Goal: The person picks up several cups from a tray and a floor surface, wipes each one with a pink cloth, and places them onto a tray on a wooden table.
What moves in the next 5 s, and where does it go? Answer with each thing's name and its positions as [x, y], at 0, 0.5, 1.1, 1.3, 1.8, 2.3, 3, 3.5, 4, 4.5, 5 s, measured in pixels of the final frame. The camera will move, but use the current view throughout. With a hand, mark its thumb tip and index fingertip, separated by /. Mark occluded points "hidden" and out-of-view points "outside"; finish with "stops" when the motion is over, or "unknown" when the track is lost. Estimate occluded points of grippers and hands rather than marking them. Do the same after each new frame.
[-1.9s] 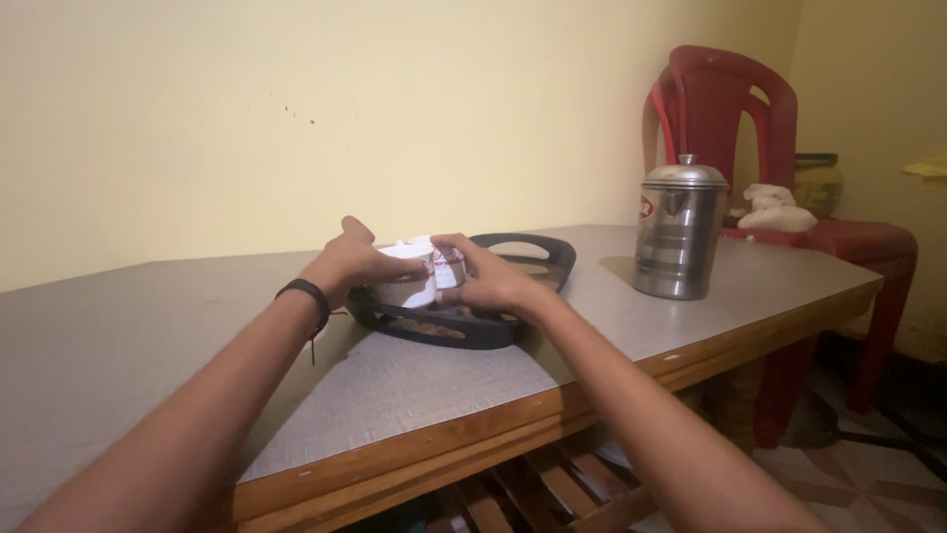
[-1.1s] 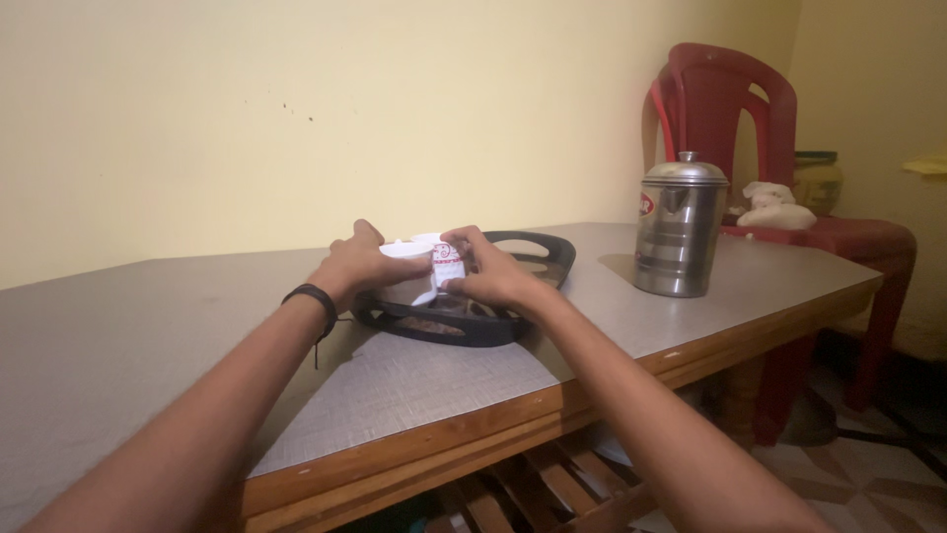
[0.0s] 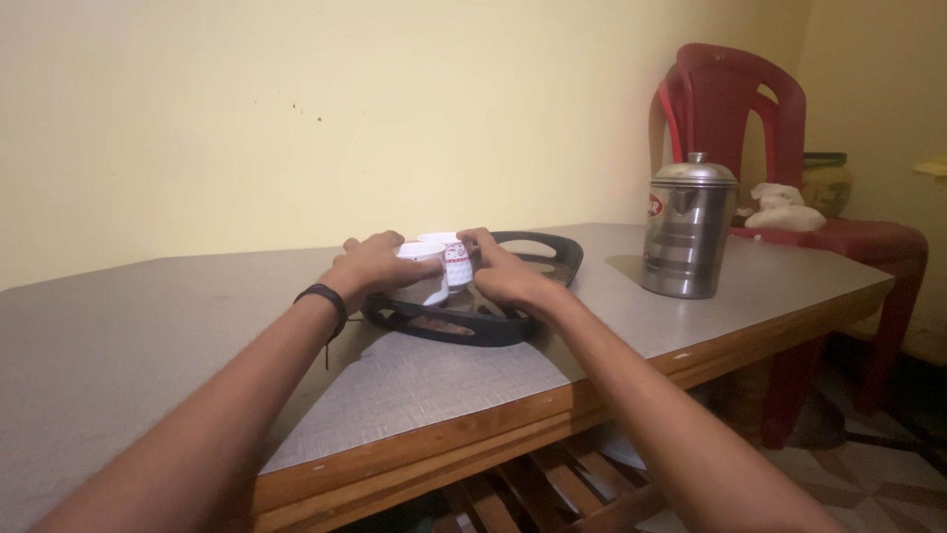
left hand: [441, 270]/[404, 254] [433, 206]/[409, 228] [415, 210]/[405, 255] [414, 211]/[407, 264] [414, 211]/[402, 255] [400, 177]/[392, 195] [580, 165]/[556, 145] [763, 244]/[734, 226] [818, 346]/[791, 311] [720, 419]/[702, 397] [683, 514]/[696, 498]
right hand: [483, 284]/[465, 236] [449, 294]/[459, 241] [439, 294]/[458, 239] [440, 297]/[455, 239] [443, 298]/[452, 238] [464, 226]/[484, 207] [643, 205]/[654, 179] [800, 254]/[806, 227] [816, 322]/[825, 297] [752, 407]/[759, 383] [715, 512]/[706, 478]

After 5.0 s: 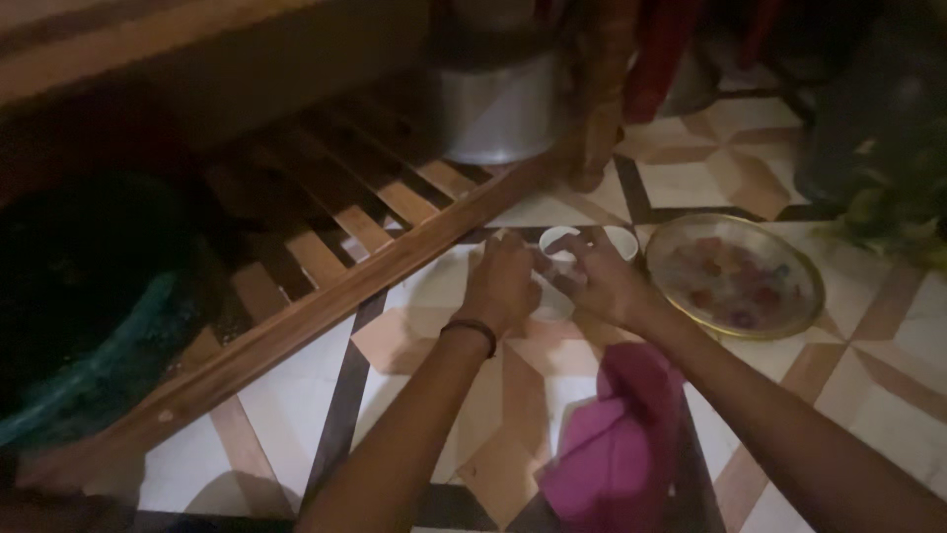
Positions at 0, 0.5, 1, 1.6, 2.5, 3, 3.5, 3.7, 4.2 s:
pink cup: [552, 303] [550, 310] [553, 340] [561, 366] [544, 370] [539, 381] [533, 386] [524, 385] [522, 376]
pink cloth: [618, 444] [618, 444] [618, 444] [618, 444] [614, 485] [610, 490] [587, 446] [556, 457] [460, 488]
left hand: [527, 291]/[542, 273] [523, 322]/[534, 309] [531, 350]/[536, 335] [594, 397]/[552, 328] [553, 367]/[543, 341] [556, 380]/[538, 348] [569, 395]/[536, 359] [570, 394]/[539, 357] [556, 376]/[549, 342]
right hand: [559, 282]/[553, 253] [558, 328]/[562, 313] [562, 357]/[568, 336] [570, 359]/[575, 349] [629, 401]/[660, 381] [640, 378]/[644, 375] [676, 309]/[678, 322] [626, 330]/[628, 323] [560, 363]/[585, 335]

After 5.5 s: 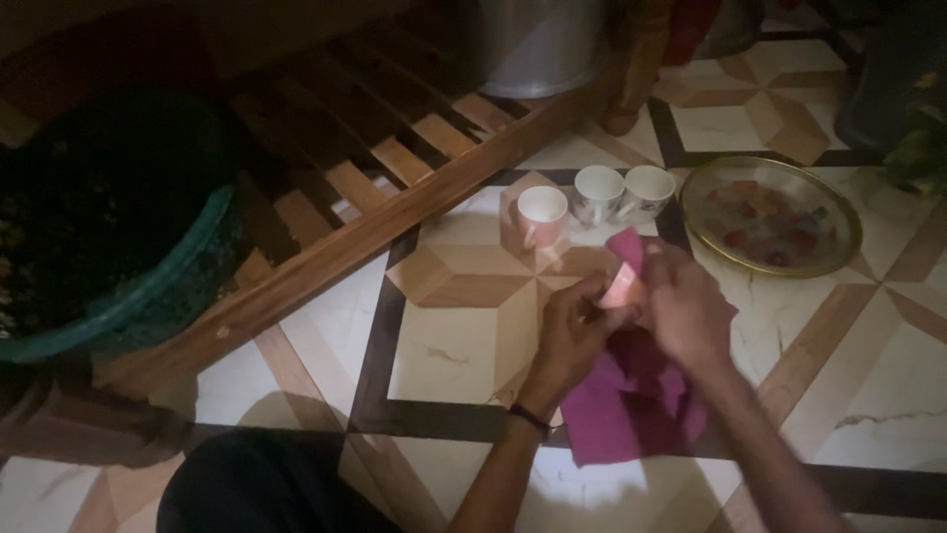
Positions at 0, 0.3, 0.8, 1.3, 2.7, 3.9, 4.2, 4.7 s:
pink cup: [623, 289] [645, 308] [607, 299] [653, 303] [603, 269] [623, 301] [628, 308] [646, 299]
pink cloth: [636, 385] [642, 390] [628, 387] [644, 390] [633, 372] [637, 349] [653, 353] [663, 375]
left hand: [629, 308]/[627, 290] [638, 328]/[639, 290] [619, 300]/[631, 289] [631, 311]/[644, 293] [601, 289]/[617, 286] [621, 309]/[629, 289] [617, 306]/[616, 308] [590, 301]/[624, 300]
right hand: [658, 251]/[645, 247] [669, 260]/[652, 286] [634, 288]/[629, 246] [670, 262]/[645, 249] [642, 261]/[657, 227] [670, 266]/[701, 220] [724, 251]/[713, 237] [714, 249]/[690, 275]

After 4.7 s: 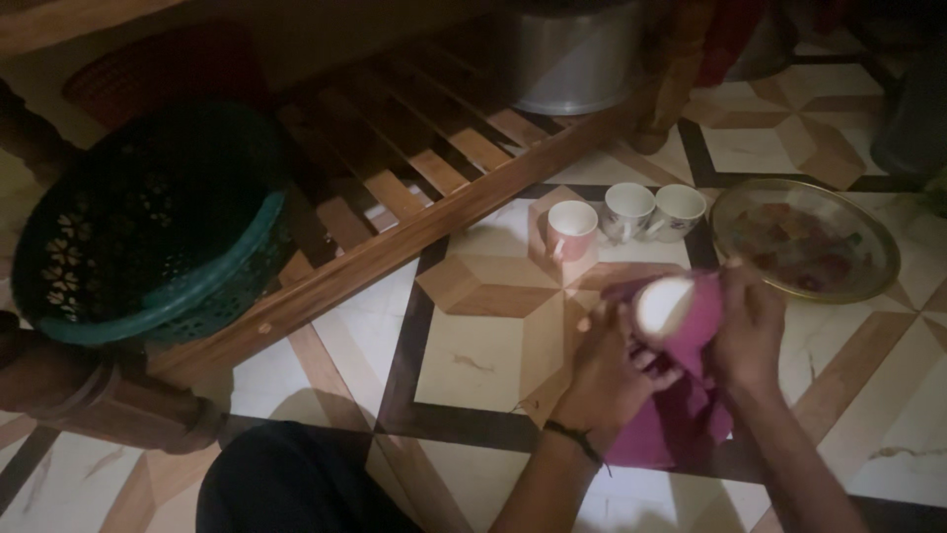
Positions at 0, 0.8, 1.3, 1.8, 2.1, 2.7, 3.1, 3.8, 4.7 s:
pink cup: [664, 311] [626, 316] [588, 312] [603, 322] [600, 313] [597, 324] [611, 324] [612, 305] [636, 328]
pink cloth: [681, 385] [699, 353] [627, 379] [623, 406] [621, 405] [608, 418] [634, 421] [626, 393] [655, 401]
left hand: [609, 311]/[643, 311] [588, 299]/[599, 285] [561, 287]/[580, 276] [600, 289]/[605, 293] [600, 285]/[595, 283] [587, 285]/[597, 293] [613, 303]/[603, 294] [592, 270]/[591, 266] [633, 287]/[631, 299]
right hand: [734, 264]/[709, 289] [751, 295]/[739, 264] [636, 343]/[619, 301] [642, 359]/[605, 332] [662, 352]/[654, 333] [652, 390]/[615, 331] [669, 365]/[647, 342] [661, 318]/[650, 283] [696, 391]/[639, 342]

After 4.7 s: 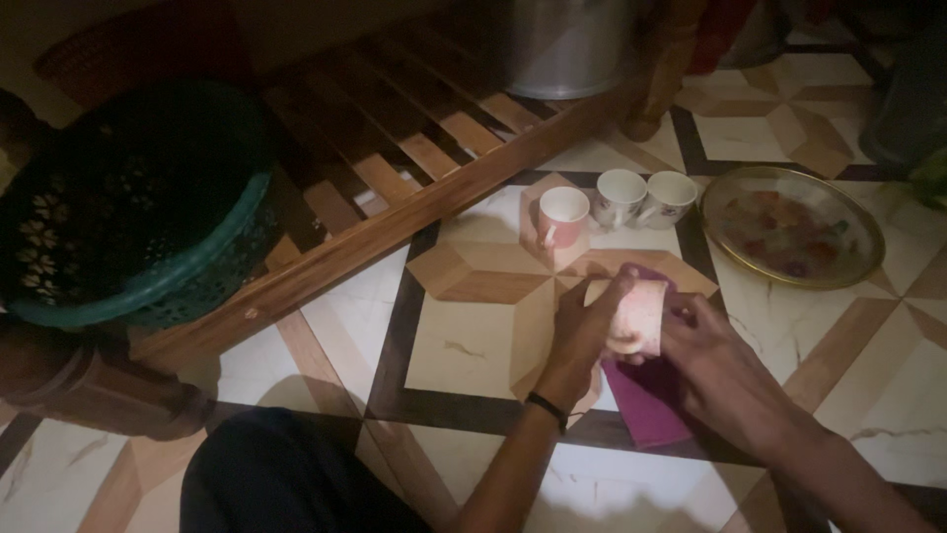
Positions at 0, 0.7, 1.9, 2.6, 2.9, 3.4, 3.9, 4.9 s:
pink cup: [630, 315] [632, 295] [617, 286] [635, 288] [640, 290] [654, 316] [674, 315] hidden
pink cloth: [648, 388] [690, 360] [679, 348] [667, 361] [672, 369] [682, 366] [691, 378] [653, 308]
left hand: [628, 274]/[625, 287] [635, 313]/[609, 255] [605, 286]/[610, 292] [643, 303]/[652, 294] [641, 301]/[631, 295] [652, 305]/[652, 300] [659, 305]/[656, 298] [624, 289]/[639, 283]
right hand: [688, 378]/[632, 330] [753, 336]/[750, 321] [729, 283]/[720, 260] [673, 275]/[671, 246] [693, 287]/[719, 269] [678, 284]/[662, 257] [707, 286]/[703, 258] [683, 282]/[686, 292]

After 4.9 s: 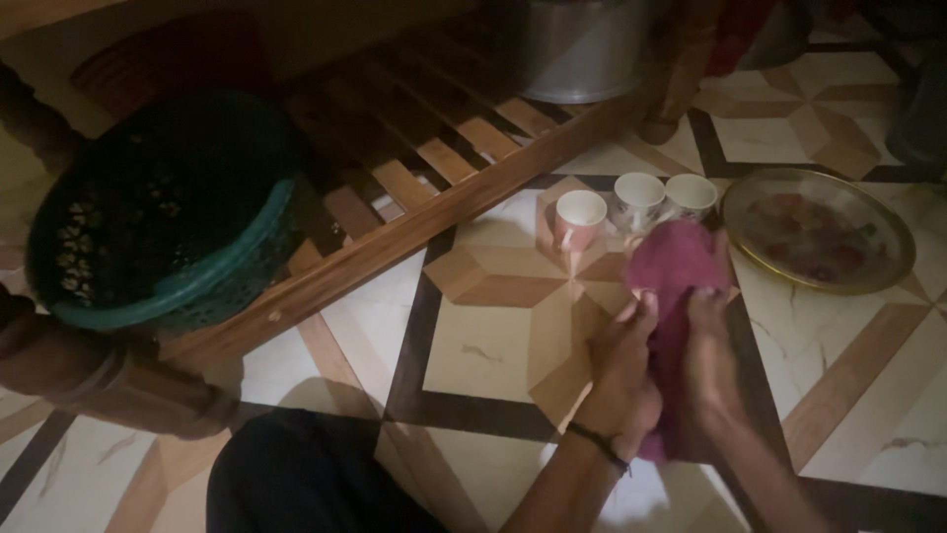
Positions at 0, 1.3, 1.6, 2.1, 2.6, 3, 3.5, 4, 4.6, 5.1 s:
pink cup: hidden [621, 288] [642, 317] [632, 318] [618, 315] [624, 318] [583, 333] [613, 341] [613, 335] [647, 315]
pink cloth: [673, 311] [666, 358] [660, 381] [665, 394] [670, 376] [714, 342] [635, 372] [650, 416] [633, 403] [675, 370]
left hand: [643, 292]/[658, 286] [622, 297]/[626, 277] [627, 293]/[635, 282] [605, 287]/[618, 278] [594, 280]/[626, 282] [597, 269]/[631, 284] [568, 275]/[596, 287] [609, 290]/[602, 311] [602, 294]/[609, 309] [620, 286]/[638, 289]
right hand: [705, 285]/[707, 295] [719, 299]/[708, 267] [683, 279]/[658, 270] [676, 317]/[673, 284] [694, 298]/[681, 295] [769, 269]/[766, 263] [627, 376]/[606, 323] [650, 387]/[647, 367] [630, 399]/[645, 377] [678, 335]/[666, 316]

